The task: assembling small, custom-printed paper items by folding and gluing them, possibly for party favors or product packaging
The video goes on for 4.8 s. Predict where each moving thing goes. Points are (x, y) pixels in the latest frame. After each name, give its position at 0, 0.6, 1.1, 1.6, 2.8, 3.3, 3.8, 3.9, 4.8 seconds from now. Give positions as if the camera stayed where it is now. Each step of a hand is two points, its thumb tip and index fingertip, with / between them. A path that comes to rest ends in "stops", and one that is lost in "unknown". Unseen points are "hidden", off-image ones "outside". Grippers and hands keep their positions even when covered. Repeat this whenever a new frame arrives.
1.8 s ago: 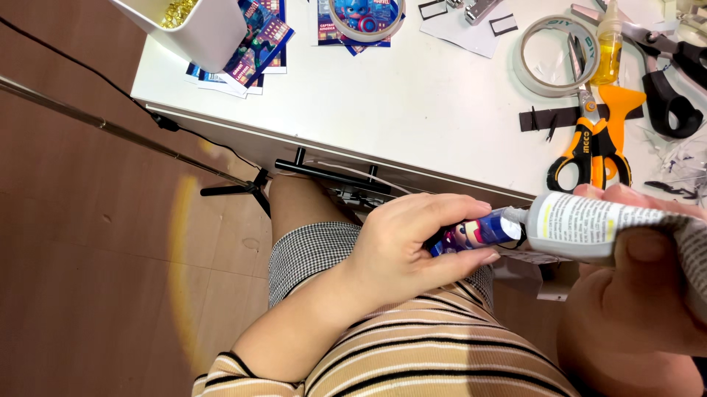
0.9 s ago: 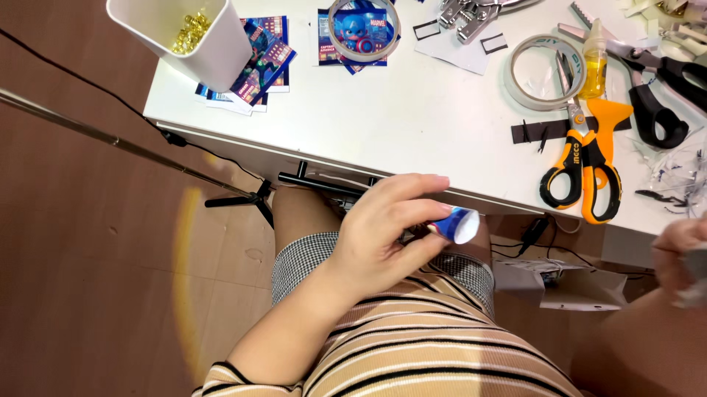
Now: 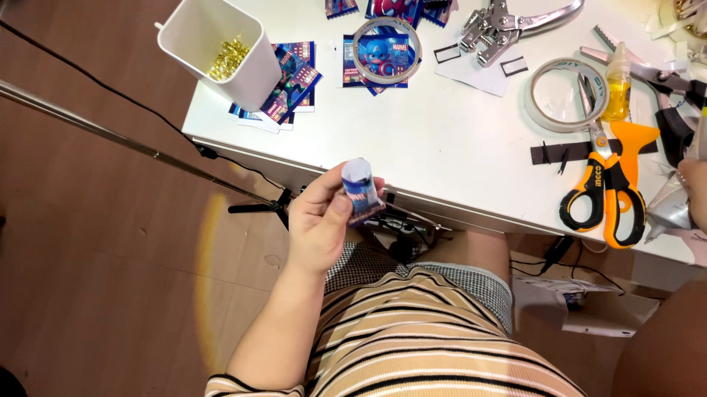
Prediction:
E-7000 glue tube: (674, 201) (692, 127) (679, 119) (663, 124) stops
rolled open-ended Marvel paper packet: (361, 192) (344, 128) (326, 116) stops
metal eyelet punch pliers: (503, 26) (503, 26) (503, 26) (503, 26) (491, 29) (506, 11) (517, 20) stops
flat Marvel paper wrapper with white back: (475, 73) (475, 73) (475, 73) (475, 73) (477, 70) (483, 73) (451, 139) (447, 148) (450, 151)
small black adhesive strip: (447, 53) (447, 53) (447, 53) (447, 53) (447, 53) (429, 81) (409, 111) (405, 121) (425, 105)
small black strip with white tape backing: (514, 66) (514, 66) (514, 66) (514, 66) (514, 66) (514, 66) (474, 137) (472, 145) (474, 146)
left hand: (347, 200)/(356, 166) (340, 137)/(344, 112) (356, 141)/(365, 121) (446, 149)/(439, 147) (490, 130)/(475, 84) (478, 91)/(487, 38) (431, 159)/(441, 110) (425, 159)/(434, 114) (418, 111)/(431, 72)
right hand: (681, 163)/(683, 188) (677, 133)/(705, 138) (684, 130)/outside (554, 125)/(554, 118) (527, 40)/(513, 19) (537, 30)/(530, 16) (495, 101)/(492, 88) (487, 135)/(483, 123) (433, 114)/(432, 97)

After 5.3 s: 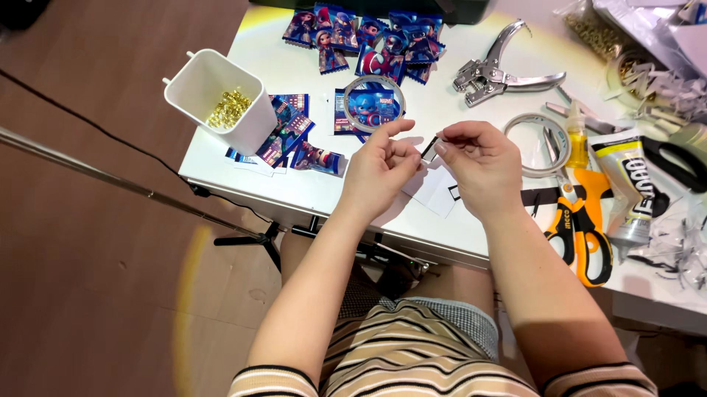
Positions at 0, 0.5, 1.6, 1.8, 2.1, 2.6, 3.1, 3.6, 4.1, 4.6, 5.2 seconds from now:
small black adhesive strip: (430, 148) (422, 148) (425, 150) (429, 151) (429, 148) (439, 148) (433, 163) (426, 176) stops
left hand: (415, 160)/(411, 124) (410, 162)/(394, 127) (414, 166)/(401, 134) (415, 165)/(403, 137) (414, 163)/(402, 135) (427, 170)/(438, 154) (393, 186)/(408, 142) (392, 174)/(406, 139) (398, 174)/(414, 156) (405, 180)/(414, 178) (407, 185)/(417, 180)
right hand: (437, 146)/(447, 133) (426, 153)/(427, 149) (433, 156)/(430, 155) (457, 142)/(452, 144) (504, 125)/(544, 85) (445, 148)/(445, 142) (443, 158)/(440, 152) (438, 171)/(433, 164) (435, 173)/(430, 170) (432, 170)/(436, 172) (436, 172)/(442, 175)

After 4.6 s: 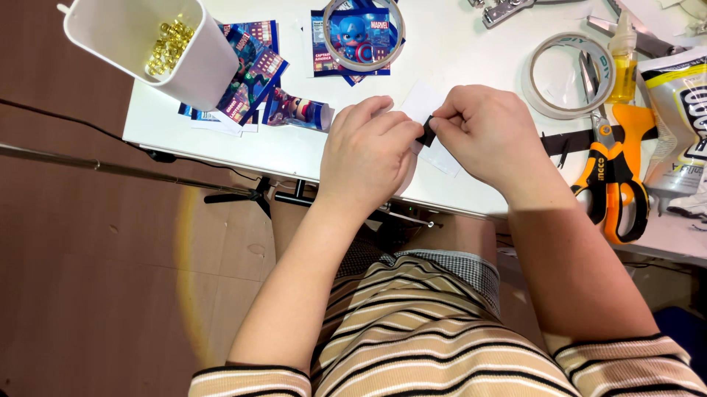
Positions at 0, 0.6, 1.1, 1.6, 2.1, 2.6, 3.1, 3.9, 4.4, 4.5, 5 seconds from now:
flat Marvel paper wrapper with white back: (431, 138) (431, 138) (448, 145) (443, 146) (451, 152) (438, 144) (429, 131) stops
left hand: (406, 134)/(417, 132) (409, 141)/(421, 133) (430, 150)/(434, 140) (429, 151)/(425, 147) (422, 144)/(416, 151) (412, 143)/(427, 138) (417, 205)/(432, 179) (422, 191)/(419, 153) (422, 190)/(412, 139) (419, 188)/(412, 140) (417, 182)/(410, 132)
right hand: (439, 119)/(444, 122) (443, 122)/(451, 125) (444, 125)/(433, 119) (449, 131)/(440, 131) (476, 177)/(473, 151) (451, 169)/(442, 161) (435, 133)/(430, 127) (431, 131)/(426, 128) stops

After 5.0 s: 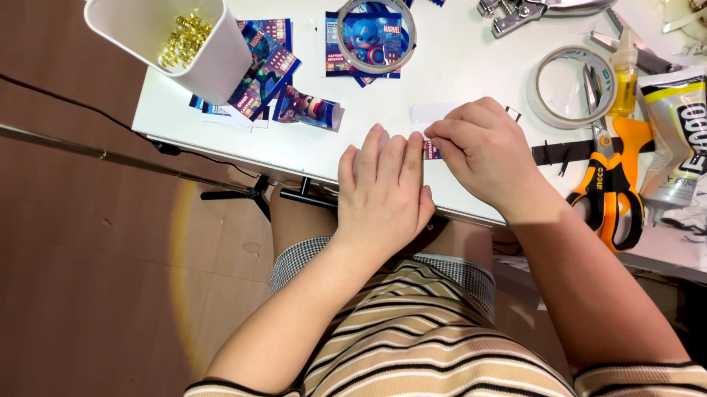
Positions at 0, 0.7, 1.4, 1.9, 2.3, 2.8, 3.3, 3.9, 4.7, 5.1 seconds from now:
flat Marvel paper wrapper with white back: (434, 133) (434, 134) (439, 146) (467, 172) (464, 186) (459, 192) (467, 190) (450, 172) (442, 163) (436, 158)
small black adhesive strip: hidden hidden (418, 162) (436, 185) hidden hidden hidden (412, 169) (414, 151) (412, 143)
left hand: (422, 185)/(417, 136) (423, 183)/(416, 142) (423, 183)/(418, 154) (428, 189)/(434, 172) (439, 209)/(454, 200) (439, 220)/(451, 212) (441, 219)/(456, 206) (405, 184)/(413, 162) (414, 162)/(415, 141) (426, 175)/(417, 155)
right hand: (435, 137)/(433, 132) (438, 135)/(434, 133) (443, 144)/(440, 142) (460, 180)/(463, 177) (461, 198)/(463, 196) (462, 199)/(464, 204) (470, 196)/(470, 203) (617, 155)/(647, 119) (465, 157)/(469, 136) (459, 151)/(460, 137)

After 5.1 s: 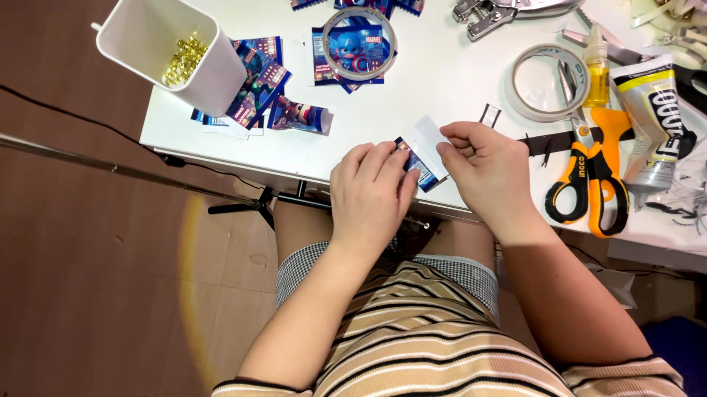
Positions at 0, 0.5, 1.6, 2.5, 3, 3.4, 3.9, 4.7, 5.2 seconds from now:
left hand: (414, 170)/(404, 152) (426, 180)/(403, 150) (426, 180)/(406, 151) (427, 181)/(405, 148) (428, 180)/(405, 147) (426, 185)/(404, 146) (428, 185)/(418, 156) (429, 188)/(424, 160) (427, 188)/(424, 163)
right hand: (445, 147)/(445, 134) (449, 148)/(436, 132) (434, 158)/(415, 142) (431, 163)/(413, 141) (438, 175)/(425, 128) (422, 146)/(430, 127) (416, 136)/(426, 122) (423, 134)/(434, 118) (452, 160)/(449, 147)

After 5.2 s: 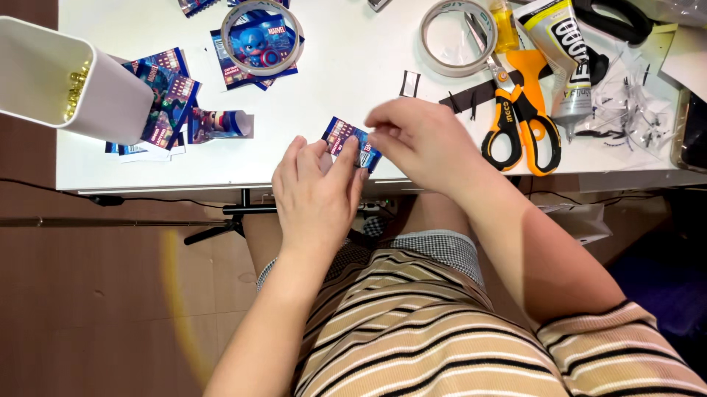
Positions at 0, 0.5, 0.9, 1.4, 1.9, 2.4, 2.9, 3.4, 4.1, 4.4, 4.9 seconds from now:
left hand: (361, 169)/(353, 144) (358, 169)/(350, 143) (359, 171)/(349, 144) (360, 172)/(351, 145) (360, 173)/(350, 142) (356, 169)/(343, 138) stops
right hand: (375, 135)/(369, 123) (658, 92)/(653, 112) (643, 28)/outside unknown

